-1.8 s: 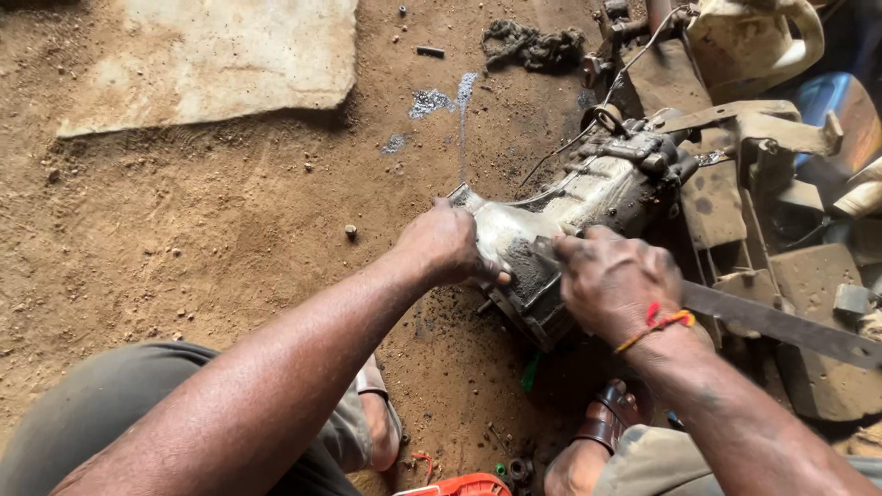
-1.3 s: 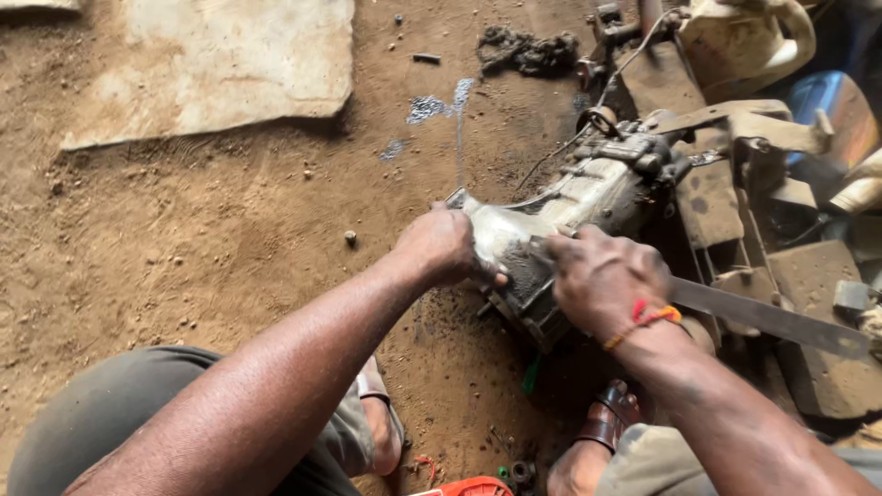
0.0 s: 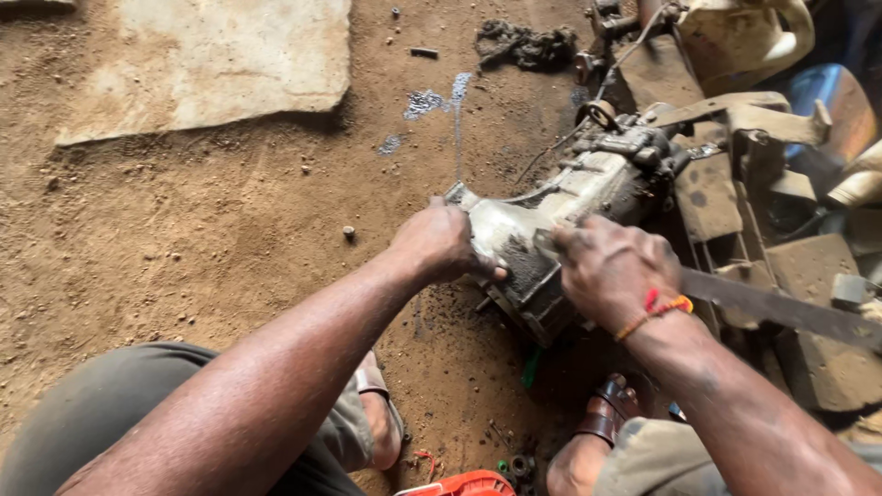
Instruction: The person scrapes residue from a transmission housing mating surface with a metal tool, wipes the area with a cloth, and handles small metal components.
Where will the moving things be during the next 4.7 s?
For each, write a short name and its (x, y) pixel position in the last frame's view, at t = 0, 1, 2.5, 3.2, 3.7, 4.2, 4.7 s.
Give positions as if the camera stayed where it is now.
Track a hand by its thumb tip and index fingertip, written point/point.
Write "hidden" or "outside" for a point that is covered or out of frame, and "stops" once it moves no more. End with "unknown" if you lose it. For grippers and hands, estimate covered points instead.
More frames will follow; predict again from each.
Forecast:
long flat metal hacksaw blade: (714, 289) (705, 284) (675, 283) (676, 279) (697, 280) (711, 272) (706, 272)
right hand: (577, 256)/(563, 250) (563, 250)/(553, 247) (539, 251)/(538, 253) (535, 257)/(537, 251) (559, 246)/(553, 246) (555, 232)/(564, 231) (559, 230)/(547, 228)

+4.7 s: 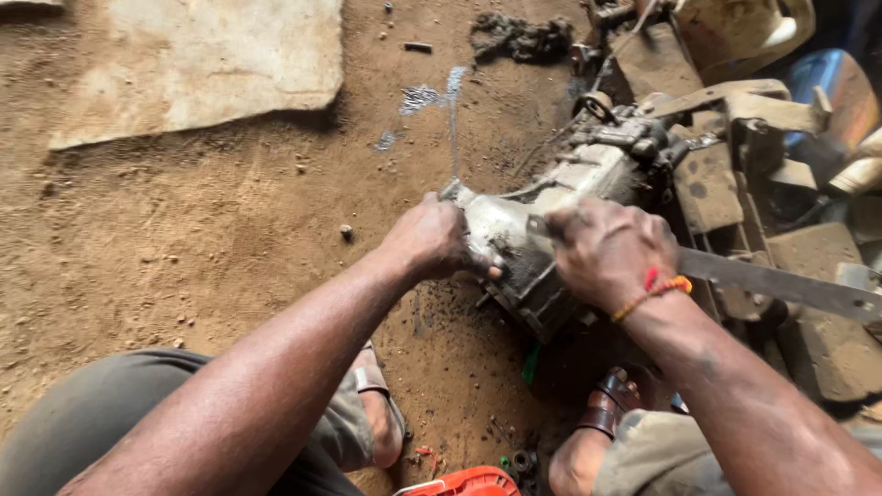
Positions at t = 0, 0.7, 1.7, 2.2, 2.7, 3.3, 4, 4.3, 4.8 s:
long flat metal hacksaw blade: (710, 267) (713, 257) (675, 264) (693, 254) (704, 247) (846, 251) (829, 292) outside (865, 286)
small stained pinkish cloth: hidden hidden hidden hidden hidden hidden hidden (462, 191) (479, 443)
left hand: (498, 279)/(451, 254) (496, 281)/(446, 257) (495, 286)/(446, 243) (498, 287)/(449, 246) (498, 284)/(445, 252) (456, 214)/(460, 218) (529, 194)/(561, 198) (519, 210)/(528, 202) (540, 398)/(537, 391)
right hand: (559, 224)/(548, 221) (555, 236)/(543, 235) (523, 247)/(532, 248) (532, 237)/(539, 240) (531, 220)/(537, 219) (647, 183)/(652, 159) (768, 146)/(789, 101) (735, 171)/(748, 129) (654, 203)/(656, 168)

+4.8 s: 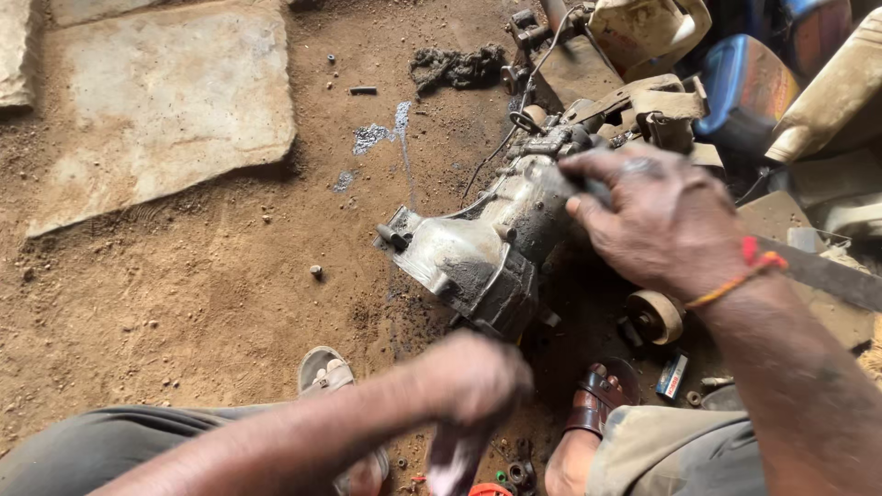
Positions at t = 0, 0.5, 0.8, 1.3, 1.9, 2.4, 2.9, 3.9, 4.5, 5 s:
long flat metal hacksaw blade: (755, 248) (660, 278) (649, 287) (567, 400) (548, 377) (562, 379) (541, 400) (569, 400) (554, 405) (563, 408)
small stained pinkish cloth: (453, 455) (398, 311) (392, 332) (394, 310) (396, 307) (407, 310) (406, 308) (402, 310) (405, 306) (402, 313)
left hand: (507, 401)/(505, 395) (426, 316)/(399, 265) (441, 315)/(397, 301) (441, 300)/(412, 294) (436, 301)/(404, 300) (449, 295)/(420, 284) (449, 299)/(421, 279) (453, 301)/(413, 289) (451, 302)/(415, 299) (449, 303)/(406, 292)
right hand: (568, 199)/(567, 167) (544, 249)/(520, 231) (536, 253)/(512, 232) (515, 303)/(506, 277) (514, 273)/(519, 289) (514, 279)/(529, 283) (494, 310)/(499, 318) (505, 291)/(519, 289) (503, 296)/(518, 299) (504, 295)/(515, 293)

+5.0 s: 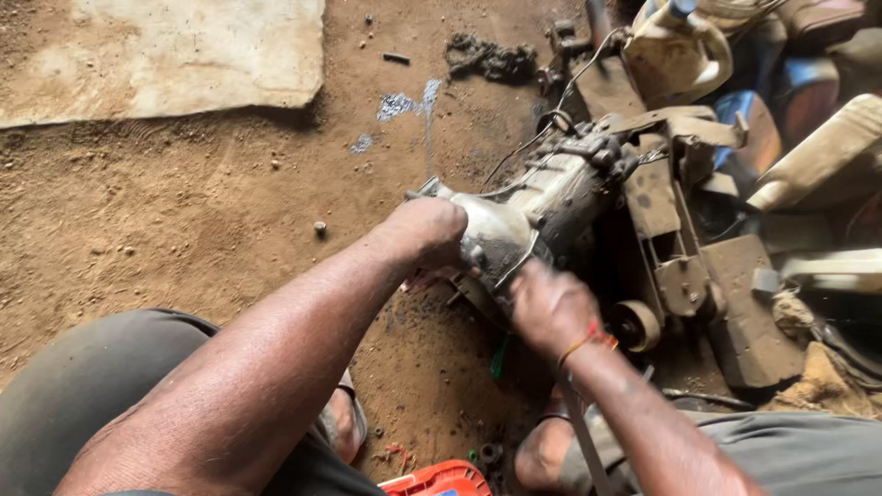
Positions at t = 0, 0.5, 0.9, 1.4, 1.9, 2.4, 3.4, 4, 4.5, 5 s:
long flat metal hacksaw blade: (566, 391) (582, 380) (571, 389) (589, 393) (571, 393) (594, 404) (580, 414) (588, 377) (591, 409) (593, 381)
small stained pinkish cloth: (423, 278) (429, 270) (427, 272) (422, 279) (426, 272) (422, 280) (426, 273) (424, 263) (429, 268) (431, 261)
left hand: (472, 276)/(431, 259) (475, 266)/(432, 261) (475, 272)/(434, 264) (474, 270)/(434, 258) (476, 269)/(435, 269) (457, 272)/(433, 271) (461, 272)/(424, 259) (471, 259)/(437, 241) (467, 259)/(439, 240) (472, 255)/(441, 231)
right hand: (525, 278)/(534, 277) (528, 268)/(539, 274) (524, 277)/(533, 280) (534, 276)/(541, 278) (518, 277)/(529, 277) (514, 290)/(520, 293) (507, 288)/(514, 296) (524, 258)/(532, 251) (514, 281)/(522, 289) (527, 253)/(536, 262)

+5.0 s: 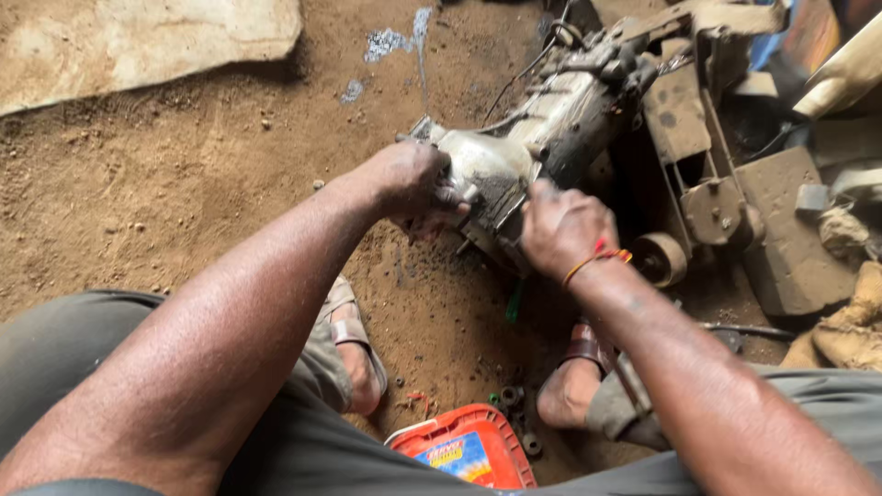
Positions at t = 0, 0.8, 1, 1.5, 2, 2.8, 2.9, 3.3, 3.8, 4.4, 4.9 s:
long flat metal hacksaw blade: (599, 335) (611, 325) (615, 317) (613, 325) (589, 329) (610, 323) (585, 335) (602, 318) (665, 258) (652, 89) (630, 134)
left hand: (464, 214)/(431, 192) (459, 211)/(435, 193) (465, 205)/(443, 192) (459, 209)/(435, 195) (455, 218)/(427, 205) (465, 209)/(434, 194) (463, 209)/(430, 193) (463, 211)/(428, 194) (453, 213)/(413, 205) (457, 220)/(419, 213) (459, 223)/(423, 213)
right hand: (523, 206)/(533, 215) (545, 211)/(547, 184) (547, 214)/(547, 170) (542, 211)/(536, 169) (533, 227)/(525, 188) (535, 216)/(526, 188) (524, 235)/(513, 197) (533, 222)/(526, 186) (559, 181)/(541, 160) (565, 180)/(531, 180) (548, 197)/(531, 199)

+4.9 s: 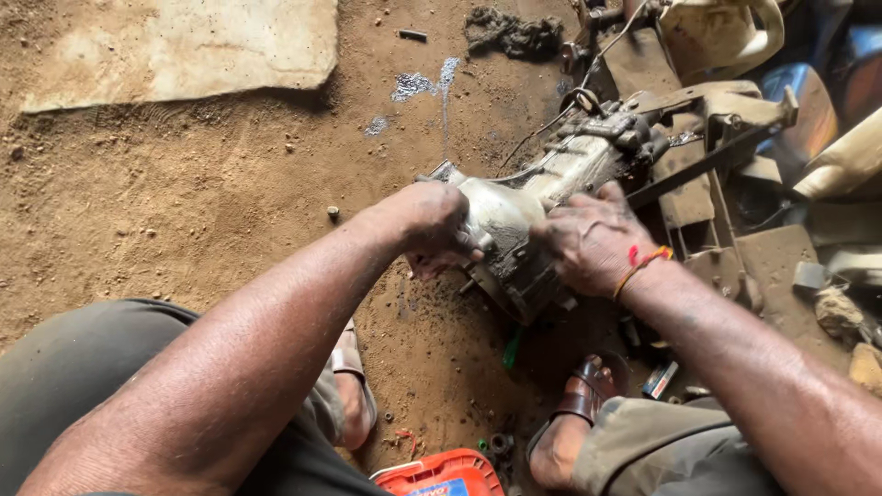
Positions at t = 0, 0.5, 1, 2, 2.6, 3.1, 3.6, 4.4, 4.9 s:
long flat metal hacksaw blade: (656, 190) (666, 201) (694, 188) (686, 234) (639, 346) (645, 331) (656, 311) (622, 330) (642, 332)
small stained pinkish cloth: (430, 263) (437, 259) (435, 255) (429, 249) (419, 241) (416, 246) (424, 239) (421, 251) (414, 244)
left hand: (481, 259)/(446, 245) (478, 256)/(450, 232) (480, 255)/(448, 232) (469, 240)/(452, 231) (463, 208)/(439, 219) (464, 215)/(439, 233) (450, 228)/(433, 239) (471, 223)/(439, 250) (459, 219)/(441, 237)
right hand: (570, 242)/(552, 241) (551, 252)/(532, 234) (572, 236)/(553, 221) (561, 246)/(551, 239) (539, 289)/(540, 270) (534, 277)/(535, 258) (528, 271)/(521, 260) (511, 268)/(509, 245) (520, 277)/(516, 257)

